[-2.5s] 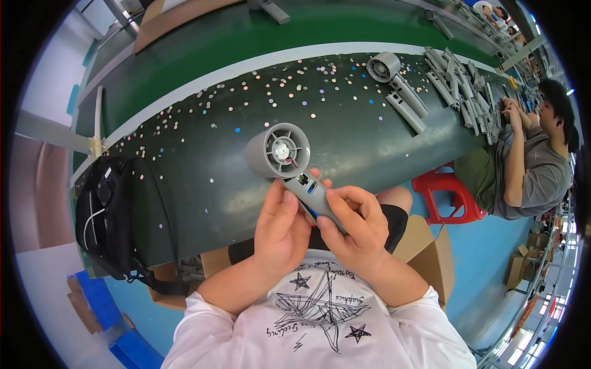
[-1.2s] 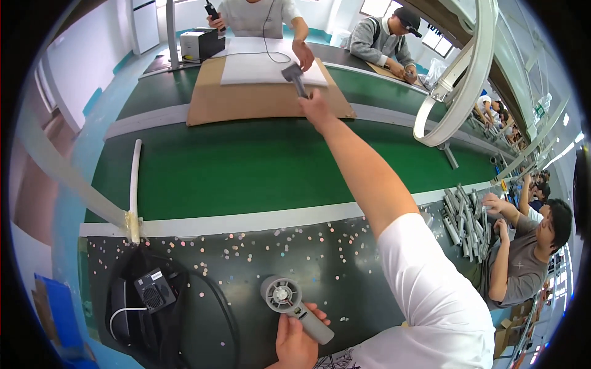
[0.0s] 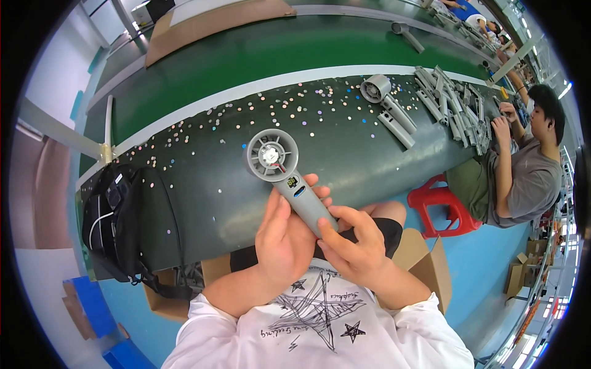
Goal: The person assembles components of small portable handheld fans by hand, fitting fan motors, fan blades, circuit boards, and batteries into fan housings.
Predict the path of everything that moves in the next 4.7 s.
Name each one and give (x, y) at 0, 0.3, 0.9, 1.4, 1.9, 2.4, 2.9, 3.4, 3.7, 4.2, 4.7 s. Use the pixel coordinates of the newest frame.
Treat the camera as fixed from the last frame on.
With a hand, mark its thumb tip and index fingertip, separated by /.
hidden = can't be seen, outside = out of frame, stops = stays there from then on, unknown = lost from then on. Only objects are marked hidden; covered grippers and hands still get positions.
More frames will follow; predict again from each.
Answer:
gray handheld fan: (288, 182) (284, 185) (301, 208) (312, 212) (316, 215) (320, 213) (329, 216) (317, 219) (313, 222) (322, 217) (336, 211)
left hand: (279, 196)/(294, 166) (292, 200)/(301, 172) (322, 240)/(259, 170) (327, 236)/(280, 175) (331, 238)/(292, 176) (332, 236)/(298, 177) (329, 237)/(308, 171) (329, 237)/(299, 187) (330, 241)/(284, 188) (339, 244)/(288, 170) (348, 276)/(361, 255)
right hand: (324, 240)/(321, 224) (324, 242)/(327, 214) (338, 250)/(353, 220) (335, 247)/(351, 222) (339, 254)/(350, 224) (338, 245)/(346, 224) (348, 238)/(337, 232) (333, 243)/(341, 225) (334, 257)/(342, 232) (345, 243)/(339, 230) (315, 218)/(311, 189)

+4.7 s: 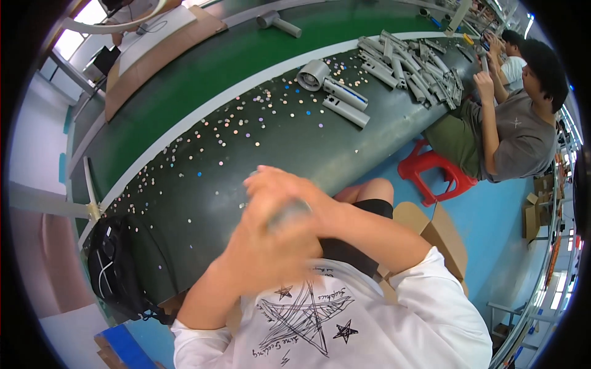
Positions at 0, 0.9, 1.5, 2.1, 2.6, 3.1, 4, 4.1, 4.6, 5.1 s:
gray handheld fan: (288, 214) (267, 227) (255, 218) (187, 47) (161, 41) hidden hidden hidden hidden hidden
gray fan body with blue battery: (328, 84) (328, 84) (328, 84) (328, 84) (328, 84) (328, 84) (328, 84) (328, 84) (271, 173) (243, 215)
gray fan handle cover: (345, 96) (345, 96) (345, 96) (345, 96) (345, 96) (345, 96) (345, 96) (345, 96) (303, 188) (320, 215)
left hand: (316, 276)/(318, 254) (284, 250)/(221, 198) (273, 241)/(213, 191) (196, 201)/(211, 199) (196, 207)/(212, 209) (191, 209)/(208, 209) (270, 178)/(272, 182) (277, 174)/(279, 179) (276, 185)/(283, 150) (244, 237)/(268, 192)
right hand: (272, 225)/(255, 199) (290, 255)/(287, 219) (287, 244)/(273, 223) (187, 54)/(192, 50) (216, 38)/(219, 29) (268, 50)/(262, 44) (354, 123)/(369, 97) (353, 112)/(362, 92) (323, 190)/(301, 190) (325, 250)/(323, 215)

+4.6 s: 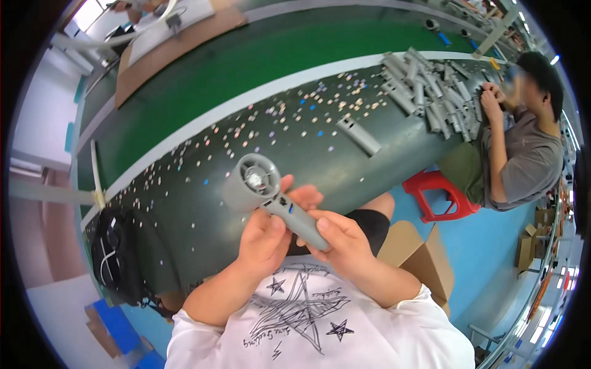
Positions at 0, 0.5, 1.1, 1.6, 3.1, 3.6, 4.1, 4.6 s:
gray fan body with blue battery: (272, 200) (243, 236) (246, 239) (262, 252) (260, 246) (258, 243) (252, 245) (252, 248)
gray fan handle cover: (301, 221) (314, 246) (309, 260) (317, 260) (287, 267) (277, 265) (268, 267) (272, 268)
left hand: (275, 219)/(287, 177) (242, 259)/(268, 215) (226, 250)/(271, 222) (246, 269)/(277, 228) (249, 272)/(277, 228) (249, 270)/(273, 229) (248, 274)/(269, 228) (251, 278)/(269, 230)
right hand: (320, 223)/(300, 217) (314, 277)/(317, 246) (327, 288)/(317, 253) (334, 286)/(324, 254) (300, 292)/(297, 262) (290, 292)/(286, 263) (281, 292)/(278, 269) (286, 295)/(283, 270)

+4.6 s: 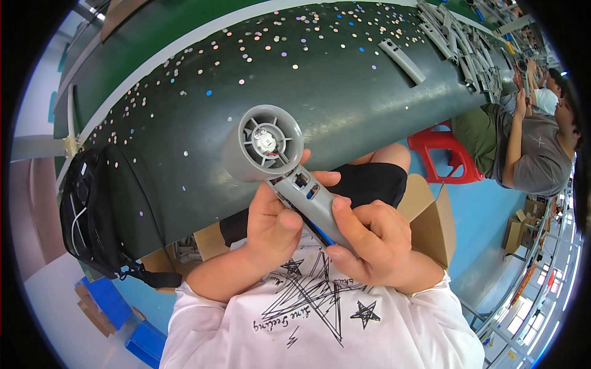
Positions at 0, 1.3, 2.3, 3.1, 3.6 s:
gray fan body with blue battery: (282, 175) (277, 178) (301, 203) (317, 177) (322, 158)
gray fan handle cover: (316, 205) (313, 203) (336, 227) (343, 197) hidden
left hand: (284, 220)/(303, 152) (302, 212)/(312, 151) (323, 235)/(244, 170) (330, 204)/(281, 140) (328, 218)/(335, 175)
right hand: (324, 247)/(331, 207) (323, 239)/(323, 191) (343, 248)/(356, 215) (340, 217)/(352, 186) (307, 155)/(308, 133)

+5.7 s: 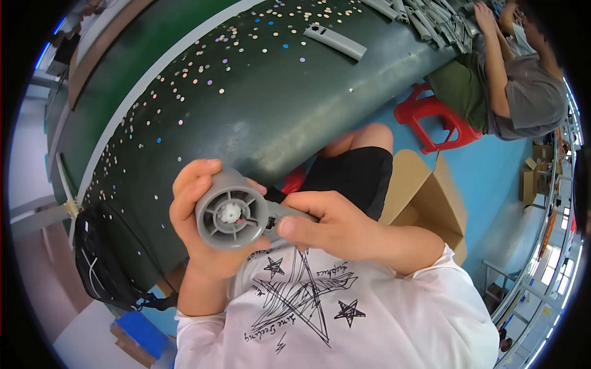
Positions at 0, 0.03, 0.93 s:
gray fan body with blue battery: (257, 216) (256, 216) (237, 213)
gray fan handle cover: (288, 219) (288, 219) (273, 220)
left hand: (280, 252)/(201, 177) (278, 251)/(201, 175) (257, 256)/(179, 170)
right hand: (280, 219)/(286, 232) (279, 222)/(285, 234) (272, 236)/(284, 227)

